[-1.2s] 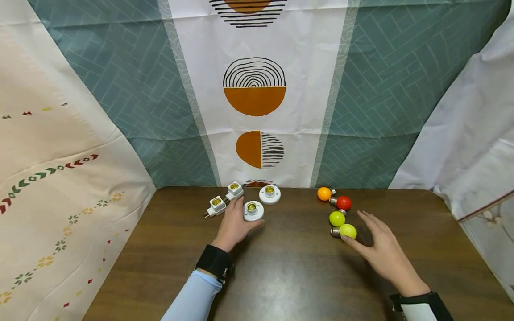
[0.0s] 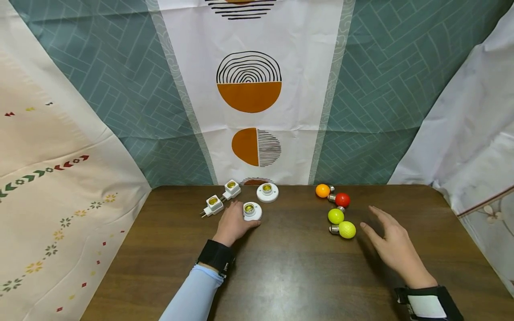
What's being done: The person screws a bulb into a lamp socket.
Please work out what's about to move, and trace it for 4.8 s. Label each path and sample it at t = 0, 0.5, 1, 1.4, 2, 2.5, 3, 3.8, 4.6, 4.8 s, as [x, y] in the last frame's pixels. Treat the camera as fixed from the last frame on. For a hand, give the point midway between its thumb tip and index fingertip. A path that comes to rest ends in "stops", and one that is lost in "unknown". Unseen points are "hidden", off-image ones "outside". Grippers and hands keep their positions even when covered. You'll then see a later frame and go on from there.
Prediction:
round white lamp socket: [251, 211] [253, 211] [272, 222] [280, 226] [277, 225] [274, 223] [275, 222] [278, 223] [282, 224] [284, 225]
yellow light bulb: [345, 229] [345, 229] [345, 229] [345, 229] [345, 229] [345, 230] [345, 234] [328, 214] [303, 210] [300, 212]
left hand: [249, 215] [252, 212] [270, 222] [277, 227] [276, 226] [274, 225] [274, 224] [277, 223] [282, 226] [284, 226]
right hand: [364, 215] [362, 214] [353, 217] [348, 221] [343, 226] [342, 230] [342, 234] [325, 214] [300, 212] [296, 214]

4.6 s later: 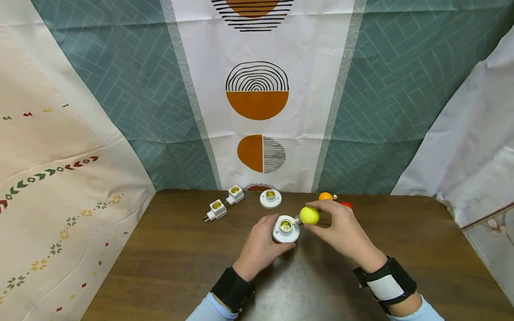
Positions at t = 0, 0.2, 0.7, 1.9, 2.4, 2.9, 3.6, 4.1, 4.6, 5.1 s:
yellow light bulb: [308, 216] [304, 218] [295, 222] [294, 218] stops
right hand: [304, 218] [300, 219] [291, 224] [288, 217] stops

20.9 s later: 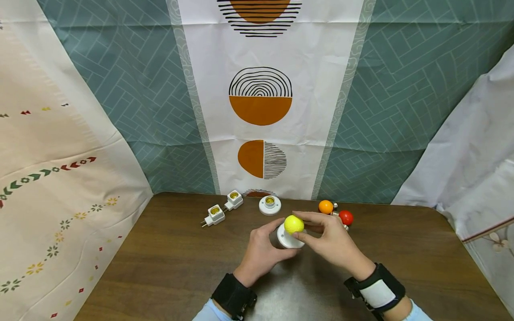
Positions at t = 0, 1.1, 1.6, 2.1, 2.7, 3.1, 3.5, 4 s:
yellow light bulb: [294, 225] [295, 226] [295, 227] [296, 228] [282, 217] [283, 218] [283, 220] [287, 226]

